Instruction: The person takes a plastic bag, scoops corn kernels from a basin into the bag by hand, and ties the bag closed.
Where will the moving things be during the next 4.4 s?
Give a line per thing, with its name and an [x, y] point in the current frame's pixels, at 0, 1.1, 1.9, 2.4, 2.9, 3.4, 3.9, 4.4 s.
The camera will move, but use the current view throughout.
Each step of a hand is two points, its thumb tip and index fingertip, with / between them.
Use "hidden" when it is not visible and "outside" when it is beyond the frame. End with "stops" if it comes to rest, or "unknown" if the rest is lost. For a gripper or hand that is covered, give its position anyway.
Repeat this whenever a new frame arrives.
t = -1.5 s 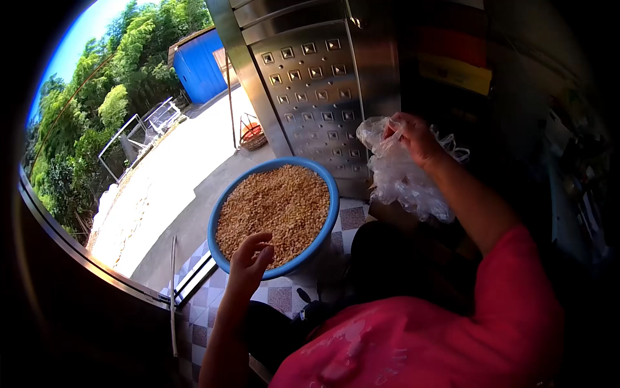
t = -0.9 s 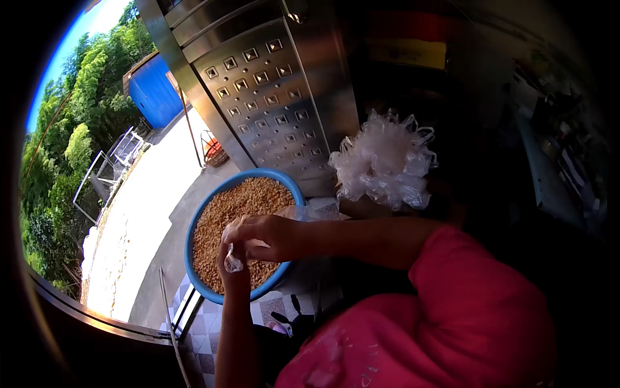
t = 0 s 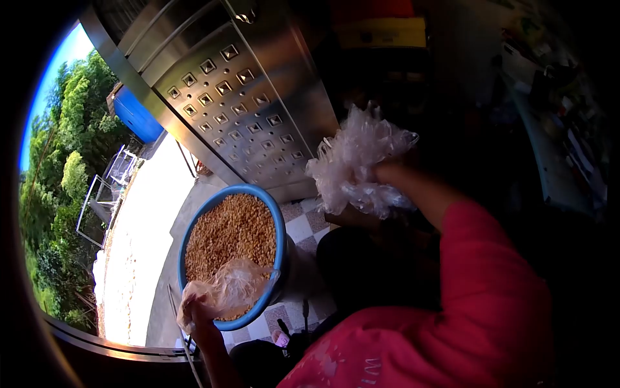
clear plastic bag: [228, 288] [224, 292] [219, 297] [219, 293] [219, 294] [200, 288] [176, 294] [186, 286]
bunch of clear plastic bags: [360, 162] [362, 163] [357, 168] [365, 170] [362, 173] [363, 170] [273, 216] [273, 216]
left hand: [192, 303]/[195, 295] [190, 306]/[192, 299] [185, 313]/[185, 305] [184, 308]/[188, 303] [187, 311]/[190, 306] [172, 309]/[174, 301] [169, 300]/[171, 292] [177, 307]/[174, 303]
right hand: [368, 164]/[368, 163] [368, 184]/[367, 181] [350, 141]/[347, 130] [363, 161]/[361, 152] [356, 149]/[354, 151] [355, 138]/[354, 135] [188, 283]/[180, 288] [207, 277]/[192, 270]

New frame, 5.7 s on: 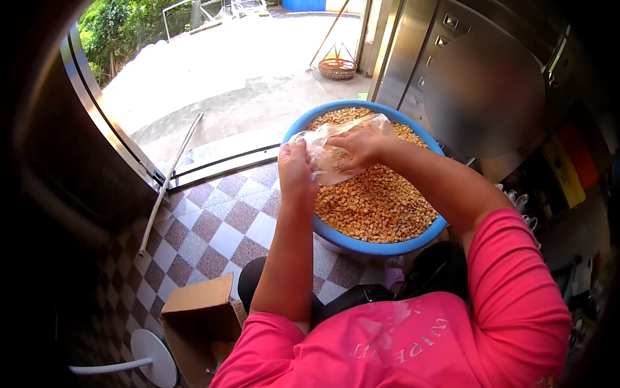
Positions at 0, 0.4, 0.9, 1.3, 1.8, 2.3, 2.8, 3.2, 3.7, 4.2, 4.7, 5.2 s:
clear plastic bag: [334, 150] [336, 144] [345, 138] [346, 142] [360, 155] [364, 153] [351, 162] [352, 156] [354, 153] [352, 157] [347, 163] [357, 159]
left hand: [300, 139]/[304, 137] [316, 141]/[310, 141] [309, 137]/[310, 137] [312, 144]/[315, 147] [323, 158]/[324, 159] [337, 164]/[337, 166] [313, 156]/[325, 155] [310, 156]/[321, 154] [306, 154]/[317, 150] [317, 157]/[325, 153] stops
right hand: [343, 168]/[327, 138] [351, 155]/[335, 141] [354, 209]/[355, 198] [366, 189]/[375, 190] [367, 189]/[374, 189] [377, 170]/[384, 174] [332, 145]/[339, 144] [370, 158]/[374, 159] [377, 180]/[382, 177] [366, 142]/[368, 151] [348, 131]/[350, 132] [387, 179]/[392, 178]

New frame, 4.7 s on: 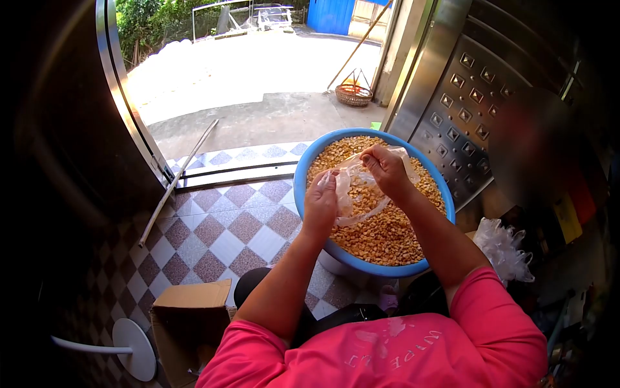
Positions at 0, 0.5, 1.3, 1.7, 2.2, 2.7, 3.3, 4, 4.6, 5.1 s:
right hand: [364, 158]/[366, 159] [395, 206]/[399, 205] [394, 213]/[397, 216] [372, 170]/[374, 174] [360, 162]/[361, 162] [409, 176]/[410, 171] [390, 196]/[393, 198] [378, 185]/[384, 188] [362, 161]/[361, 157] [390, 182]/[391, 179]

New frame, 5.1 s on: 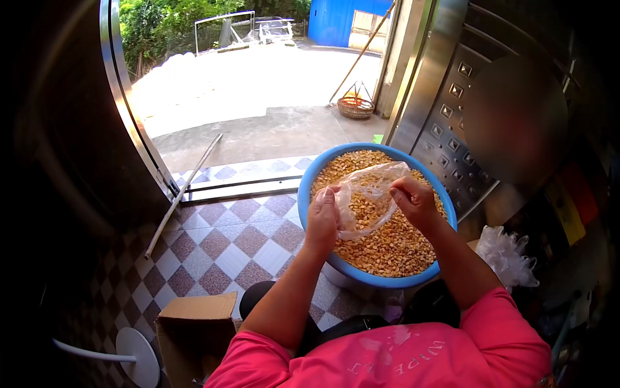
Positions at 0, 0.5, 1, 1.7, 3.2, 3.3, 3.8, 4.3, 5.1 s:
right hand: [391, 195]/[392, 193] [395, 234]/[404, 231] [397, 210]/[402, 214] [360, 172]/[363, 169] [389, 228]/[394, 227] [385, 216]/[390, 215] [358, 174]/[362, 172] [383, 186]/[378, 179] [392, 245]/[398, 239]

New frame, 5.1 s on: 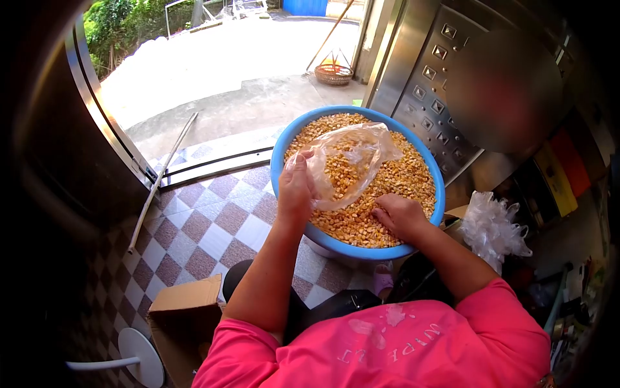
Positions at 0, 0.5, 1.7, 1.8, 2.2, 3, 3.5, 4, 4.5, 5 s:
clear plastic bag: [347, 163] [342, 165] [339, 164] [341, 164] [344, 163] [345, 162] [344, 163] [343, 162] [340, 164] [333, 167]
right hand: [376, 213]/[382, 206] [365, 160]/[363, 169] [367, 161]/[361, 159] [373, 185]/[369, 180] [365, 231]/[358, 225] [380, 212]/[375, 208] [382, 226]/[376, 218] [389, 202]/[394, 200] [370, 155]/[364, 162] [356, 128]/[347, 132]

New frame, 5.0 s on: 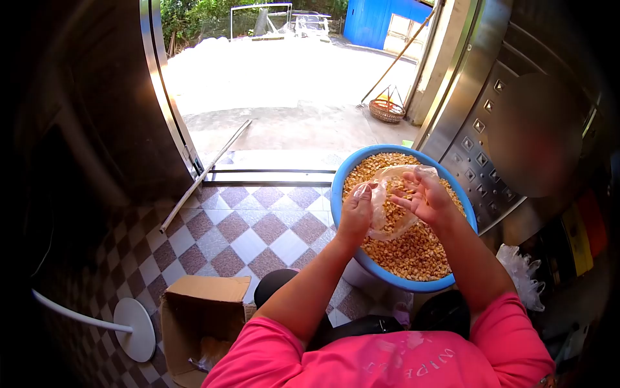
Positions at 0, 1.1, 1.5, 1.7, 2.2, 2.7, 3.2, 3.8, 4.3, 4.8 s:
clear plastic bag: [391, 201] [404, 199] [403, 199] [402, 199] [396, 201] [397, 199] [402, 198] [402, 198] [397, 201] [395, 201]
right hand: [416, 169]/[406, 172] [423, 243]/[431, 241] [435, 230]/[433, 237] [433, 210]/[427, 217] [413, 172]/[405, 173] [418, 167]/[410, 166] [432, 234]/[432, 231] [421, 240]/[426, 241] [419, 187]/[409, 193] [412, 168]/[406, 170]

